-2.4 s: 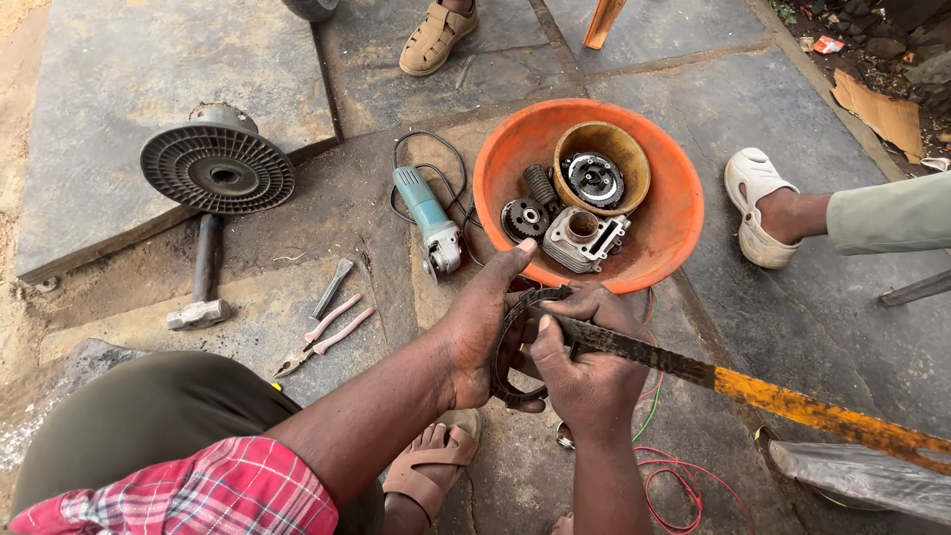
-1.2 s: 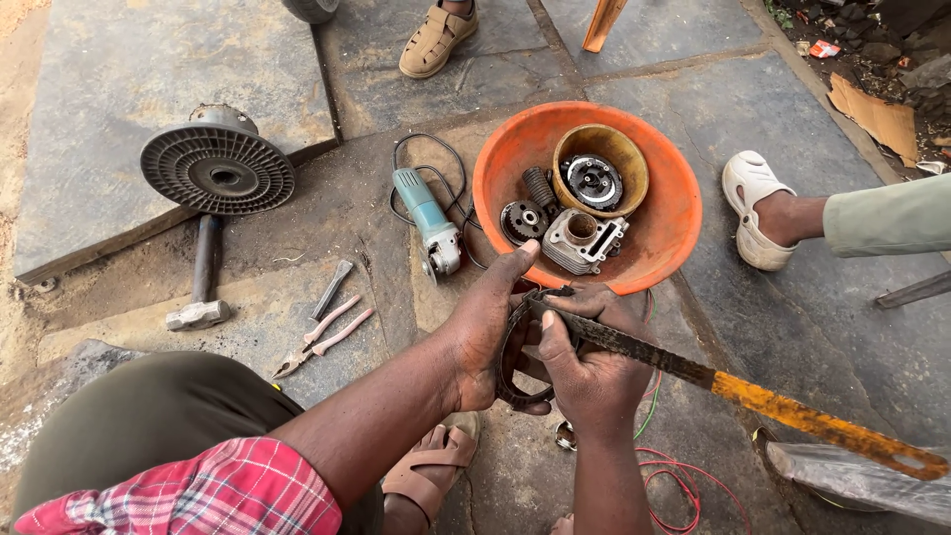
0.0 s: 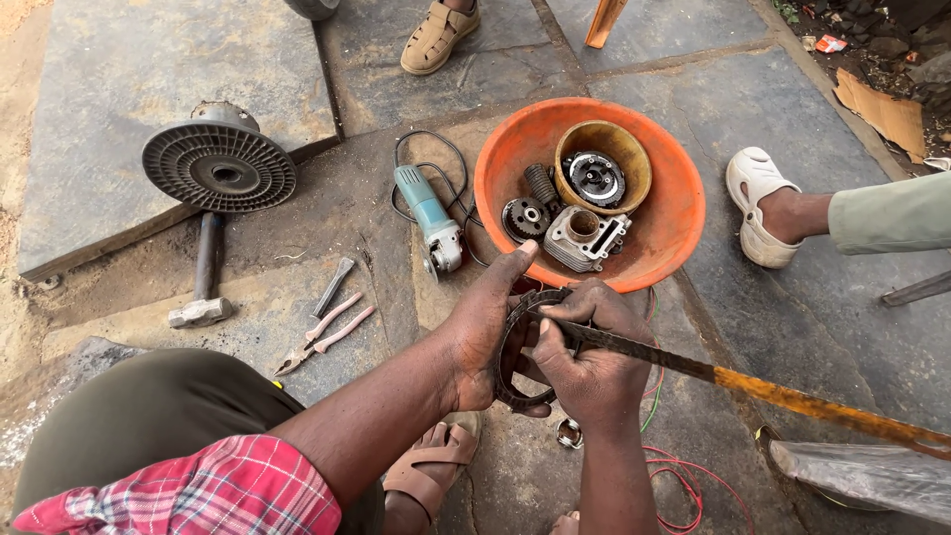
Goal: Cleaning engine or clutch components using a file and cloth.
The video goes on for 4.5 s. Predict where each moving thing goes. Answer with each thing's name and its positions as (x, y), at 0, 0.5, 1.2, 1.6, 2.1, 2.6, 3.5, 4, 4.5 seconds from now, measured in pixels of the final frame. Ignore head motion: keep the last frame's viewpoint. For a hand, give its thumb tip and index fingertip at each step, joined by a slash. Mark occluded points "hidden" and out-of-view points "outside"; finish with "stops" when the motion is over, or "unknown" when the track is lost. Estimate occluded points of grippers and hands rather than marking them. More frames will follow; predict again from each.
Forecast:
black toothed clutch plate ring: (535, 348) (536, 347) (537, 341) (545, 323) (548, 319) (546, 313) (539, 296) (513, 260) (501, 234)
orange and black hacksaw blade: (715, 374) (714, 382) (711, 381) (691, 411) (722, 413) (686, 403) (747, 396) (745, 396) (596, 496)
left hand: (518, 242)/(572, 315) (521, 243)/(569, 312) (517, 235)/(579, 299) (537, 259)/(588, 278) (529, 265)/(579, 275) (507, 230)/(576, 262) (517, 224)/(588, 232) (465, 191)/(546, 183) (436, 186)/(517, 157)
right hand: (545, 321)/(551, 313) (549, 321)/(553, 316) (535, 327)/(541, 316) (563, 301)/(572, 295) (589, 289)/(594, 293) (538, 298)/(545, 288) (599, 296)/(605, 283) (576, 310)/(584, 302) (496, 326)/(508, 329)

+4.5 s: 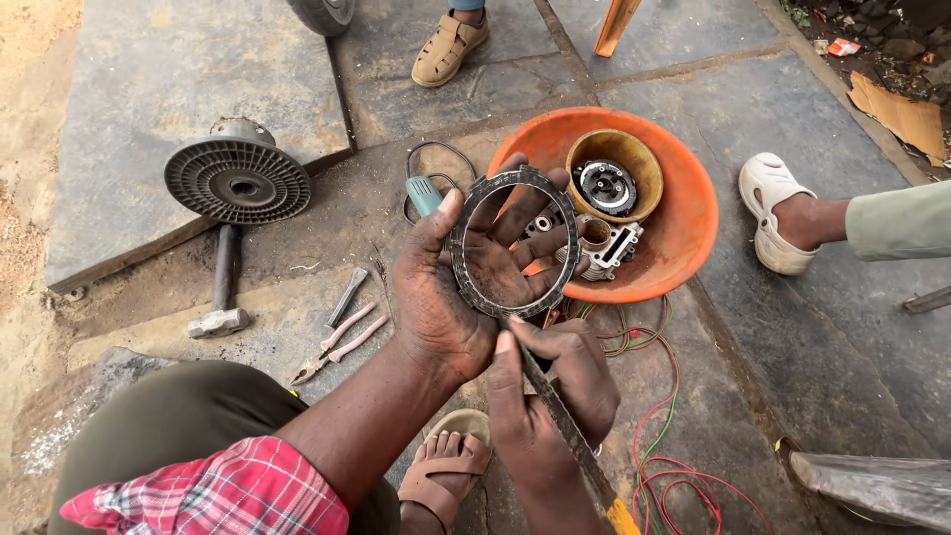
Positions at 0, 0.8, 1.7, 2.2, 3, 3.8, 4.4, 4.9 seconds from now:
black toothed clutch plate ring: (514, 244) (520, 255) (517, 263) (515, 260) (523, 271) (562, 308) (570, 332) (549, 299)
orange and black hacksaw blade: (612, 505) (596, 509) (583, 473) (582, 478) (598, 474) (620, 495) (661, 483) (723, 433)
left hand: (451, 197)/(529, 168) (470, 218)/(534, 169) (485, 234)/(541, 166) (475, 233)/(530, 168) (483, 236)/(543, 176) (532, 243)/(597, 225) (557, 274)/(609, 254) (516, 257)/(577, 226)
right hand: (510, 334)/(522, 337) (498, 343)/(505, 328) (508, 352)/(518, 335) (502, 367)/(511, 350) (512, 356)/(522, 339) (519, 333)/(531, 311) (589, 304)/(599, 301) (612, 304)/(614, 295)

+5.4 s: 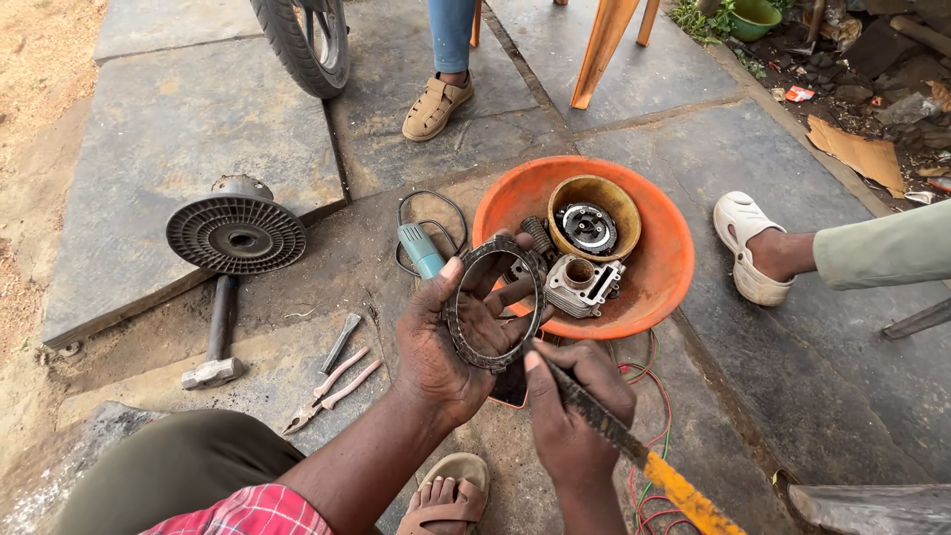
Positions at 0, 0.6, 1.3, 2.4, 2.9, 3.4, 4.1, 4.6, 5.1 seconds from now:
black toothed clutch plate ring: (495, 305) (490, 314) (507, 315) (546, 349) (554, 365) (552, 371) (548, 372) (543, 371) (549, 378)
orange and black hacksaw blade: (649, 462) (628, 400) hidden (759, 469) (729, 459) (715, 458) (688, 440) (686, 455) (715, 437)
left hand: (453, 265)/(511, 240) (452, 280)/(503, 262) (473, 268)/(530, 261) (506, 293)/(578, 296) (529, 311)/(583, 308) (519, 299)/(580, 300) (487, 263)/(580, 307) (482, 254)/(590, 307) (508, 266)/(595, 331)
right hand: (534, 354)/(538, 349) (499, 364)/(499, 358) unknown

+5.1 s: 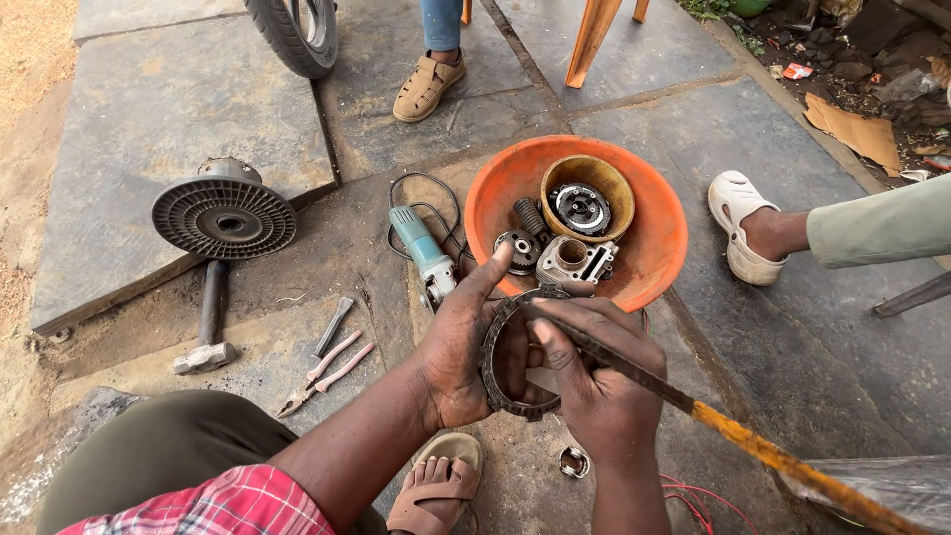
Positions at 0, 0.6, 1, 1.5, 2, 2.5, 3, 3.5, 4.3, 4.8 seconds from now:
black toothed clutch plate ring: (532, 352) (497, 287) (480, 272) (481, 267) (471, 268) (475, 269) (510, 321) (524, 341) (525, 346) (528, 350)
orange and black hacksaw blade: (694, 407) (684, 415) (667, 417) (609, 467) (640, 439) (646, 422) (691, 412) (705, 418) (710, 427) (714, 433)
left hand: (491, 240)/(579, 305) (461, 228)/(517, 201) (436, 222)/(488, 189) (437, 226)/(483, 189) (423, 227)/(475, 181) (417, 229)/(482, 192) (477, 273)/(540, 249) (505, 291)/(558, 285) (507, 298)/(557, 297) (526, 313)/(564, 296)
right hand: (535, 326)/(538, 302) (559, 317)/(562, 296) (526, 334)/(525, 317) (487, 345)/(490, 328) (505, 339)/(507, 324) (534, 326)/(537, 313) (570, 307)/(579, 296) (581, 312)/(583, 302) (580, 318)/(584, 300) (574, 319)/(579, 305)

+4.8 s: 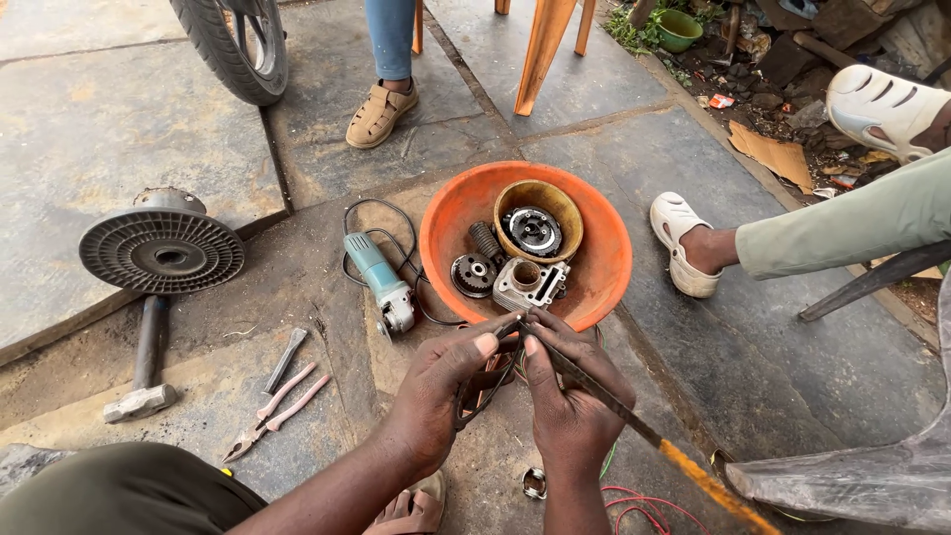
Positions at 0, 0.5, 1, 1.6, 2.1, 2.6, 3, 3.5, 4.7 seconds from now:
black toothed clutch plate ring: (487, 374) (489, 378) (488, 379) (473, 355) (490, 379) (486, 378) (487, 382) (486, 384) (476, 373)
orange and black hacksaw blade: (661, 444) (660, 447) (667, 441) (651, 466) (634, 492) (631, 476) (639, 478) (649, 448) (611, 471)
left hand: (484, 338)/(521, 320) (484, 341)/(523, 329) (485, 342)/(521, 341) (424, 288)/(508, 292) (465, 315)/(523, 300) (477, 318)/(521, 301) (476, 321)/(520, 326) (480, 322)/(524, 318) (464, 303)/(516, 290)
right hand: (530, 342)/(535, 328) (533, 340)/(539, 327) (533, 338)/(537, 326) (677, 370)/(668, 359) (512, 345)/(519, 330) (498, 347)/(502, 335) (499, 347)/(501, 335) (507, 343)/(509, 338) (456, 375)/(459, 354)

